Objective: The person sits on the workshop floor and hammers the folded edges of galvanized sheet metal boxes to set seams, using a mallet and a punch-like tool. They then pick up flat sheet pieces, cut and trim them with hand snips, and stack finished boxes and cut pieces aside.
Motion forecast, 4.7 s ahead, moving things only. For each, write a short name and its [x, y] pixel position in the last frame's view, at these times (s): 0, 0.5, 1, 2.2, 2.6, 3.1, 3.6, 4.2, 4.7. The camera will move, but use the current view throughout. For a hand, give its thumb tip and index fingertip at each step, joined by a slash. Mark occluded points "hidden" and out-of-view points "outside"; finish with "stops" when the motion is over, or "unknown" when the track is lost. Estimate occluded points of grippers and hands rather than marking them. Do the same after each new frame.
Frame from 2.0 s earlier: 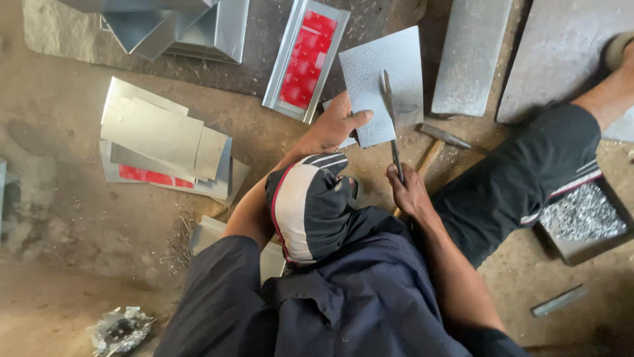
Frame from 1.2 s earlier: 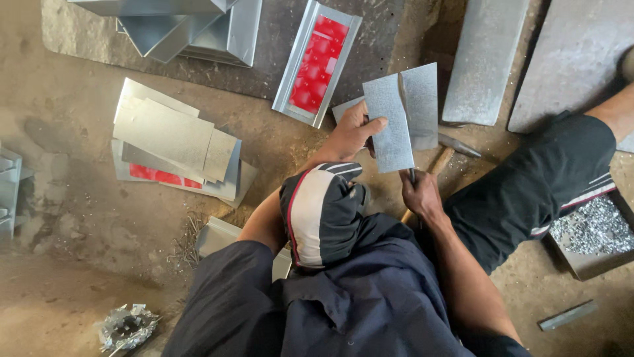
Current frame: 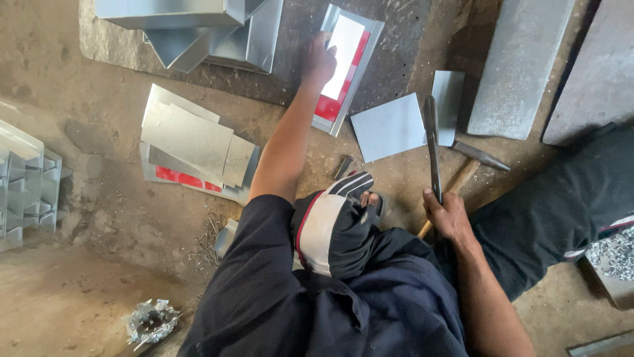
long-handled metal snips: [433, 154] [478, 141] [423, 148] [428, 142] [428, 134] [426, 135] [428, 132] [410, 155] [402, 160]
small galvanized sheet piece: [388, 128] [402, 133] [358, 57] [403, 81] [410, 85] [408, 111] [397, 131] [334, 71] [330, 74]
narrow galvanized offcut: hidden hidden hidden hidden hidden hidden [439, 116] [430, 134] [430, 134]
left hand: [336, 40]/[329, 20] [391, 146]/[396, 103] [351, 63]/[347, 41] [397, 89]/[392, 54] [398, 102]/[395, 68] [397, 128]/[400, 99] [401, 142]/[405, 119] [330, 93]/[327, 65] [323, 97]/[333, 65]
right hand: [427, 189]/[432, 215] [440, 194]/[440, 207] [420, 197]/[418, 188] [423, 187]/[424, 198] [423, 181]/[427, 196] [421, 180]/[425, 196] [420, 175]/[426, 189] [415, 192]/[430, 204] [411, 201]/[428, 210]

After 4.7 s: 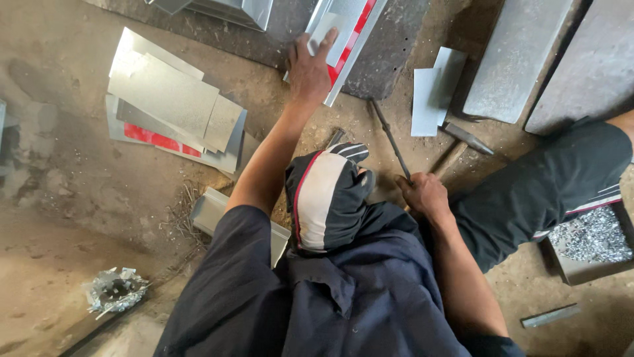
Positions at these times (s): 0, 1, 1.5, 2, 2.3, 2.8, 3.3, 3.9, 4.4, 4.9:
long-handled metal snips: [390, 139] [397, 160] [397, 160] [397, 160] [397, 160] [397, 160] [397, 160] [397, 160] [397, 160] [381, 130]
narrow galvanized offcut: [449, 77] [449, 77] [449, 77] [449, 77] [449, 77] [449, 77] [449, 77] [449, 77] [443, 68] [364, 60]
narrow galvanized offcut: [426, 102] [426, 102] [426, 102] [426, 102] [426, 102] [428, 99] [373, 87] [350, 22] [338, 32] [338, 32]
left hand: [319, 63]/[334, 28] [201, 246]/[115, 154] [225, 280]/[211, 231] [261, 255]/[281, 228] [296, 90]/[314, 73] [412, 115]/[412, 101] [372, 86]/[371, 77] [348, 17]/outside [360, 117]/[362, 103] [363, 73]/[357, 61]

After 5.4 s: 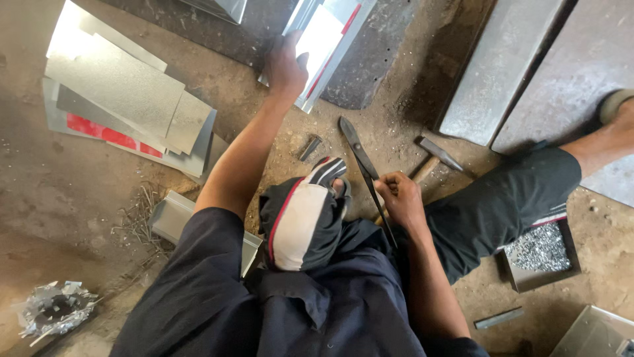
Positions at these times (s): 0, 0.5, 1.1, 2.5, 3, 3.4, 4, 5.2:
long-handled metal snips: [367, 171] [367, 157] [368, 149] [378, 133] [397, 134] [393, 134] [392, 137] [400, 139]
rectangular galvanized sheet: hidden hidden [160, 113] [342, 9] [392, 43] [389, 44] [389, 70] [356, 116]
left hand: [309, 54]/[302, 29] [209, 91]/[188, 83] [146, 102]/[82, 118] [291, 4]/outside [360, 15]/outside [360, 20]/outside [360, 40]/[371, 13] [360, 101]/[369, 82]
right hand: [377, 183]/[382, 182] [374, 201]/[384, 198] [384, 197]/[386, 192] [378, 179]/[373, 168] [387, 181]/[383, 168] [384, 184]/[382, 165] [382, 179]/[379, 181] [391, 172]/[395, 188]

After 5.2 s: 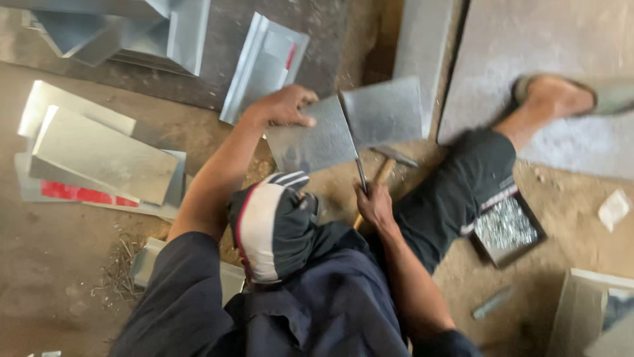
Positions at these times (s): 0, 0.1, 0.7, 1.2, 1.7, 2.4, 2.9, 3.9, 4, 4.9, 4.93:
long-handled metal snips: [355, 149] [362, 143] [341, 151] [343, 151] [345, 151] [348, 147] [350, 154] [355, 150] [357, 148] [396, 158] [396, 164]
rectangular galvanized sheet: [312, 137] [304, 128] [284, 47] [315, 69] [320, 72] [330, 86] [331, 114] [265, 75] [267, 67] stops
square galvanized sheet piece: [383, 112] [326, 134] stops
left hand: [312, 123]/[317, 106] [301, 112]/[304, 99] [274, 72]/[264, 44] [295, 82]/[286, 47] [304, 89]/[297, 50] [317, 119]/[309, 79] [321, 142]/[321, 110] [266, 85]/[257, 70] [260, 67]/[252, 51] [347, 144]/[372, 138] [350, 144]/[375, 139]
right hand: [356, 181]/[365, 196] [358, 179]/[367, 194] [348, 191]/[344, 187] [346, 190]/[342, 184] [345, 188]/[351, 200] [347, 186]/[349, 195] [349, 183]/[351, 193] [350, 185]/[357, 206] [352, 184]/[357, 206] [378, 208]/[377, 228] [378, 210]/[377, 230]

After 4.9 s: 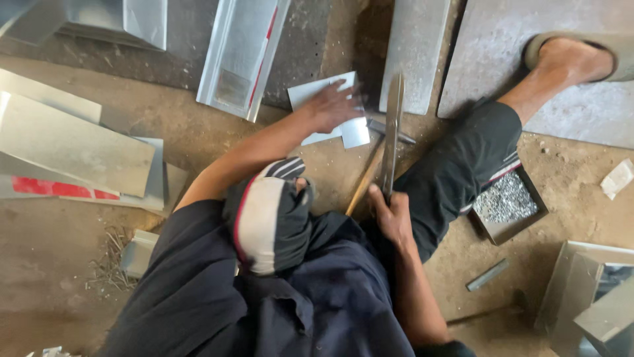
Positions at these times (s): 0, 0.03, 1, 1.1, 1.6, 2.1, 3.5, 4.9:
long-handled metal snips: [392, 134] [392, 140] [384, 133] [385, 131] [412, 109] [343, 118] [347, 119] [353, 119]
square galvanized sheet piece: [312, 104] [312, 104] [312, 104] [312, 104] [328, 116] [281, 23] [325, 69] [244, 26]
narrow galvanized offcut: [351, 111] [349, 111] [247, 33] [246, 34] [243, 50] [243, 50] [243, 50] hidden
left hand: [339, 118]/[367, 110] [342, 117]/[370, 111] [261, 61]/[217, 39] [263, 61]/[217, 36] [315, 118]/[306, 88] [277, 43]/[278, 19] [319, 91]/[318, 72] [244, 48]/[246, 5]
right hand: [373, 188]/[372, 208] [373, 190]/[372, 210] [367, 177]/[367, 199] [368, 175]/[367, 197] [366, 170]/[362, 186] [342, 171]/[337, 165] [344, 163]/[350, 178] [347, 160]/[353, 183]

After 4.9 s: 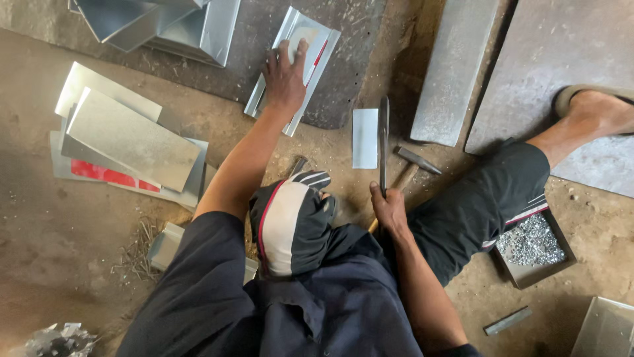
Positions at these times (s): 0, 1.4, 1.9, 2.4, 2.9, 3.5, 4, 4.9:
long-handled metal snips: [383, 147] [411, 157] [407, 148] [411, 153] [401, 154] [396, 156] [393, 156] [396, 149]
square galvanized sheet piece: [302, 55] [292, 65] [292, 65] [292, 65] hidden hidden hidden hidden
narrow galvanized offcut: [365, 139] [334, 143] [347, 152] [295, 98] [287, 79] [302, 61] stops
left hand: [294, 74]/[302, 38] [357, 160]/[365, 157] [343, 168]/[345, 156] [282, 108]/[279, 99] [278, 89]/[265, 73] [275, 67]/[276, 69] [269, 68]/[272, 71] [256, 65]/[254, 57]
right hand: [373, 185]/[377, 207] [389, 200]/[388, 219] [387, 193]/[389, 212] [392, 196]/[393, 213] [384, 197]/[384, 214] [381, 198]/[384, 219] [380, 197]/[383, 218] [382, 196]/[385, 212]

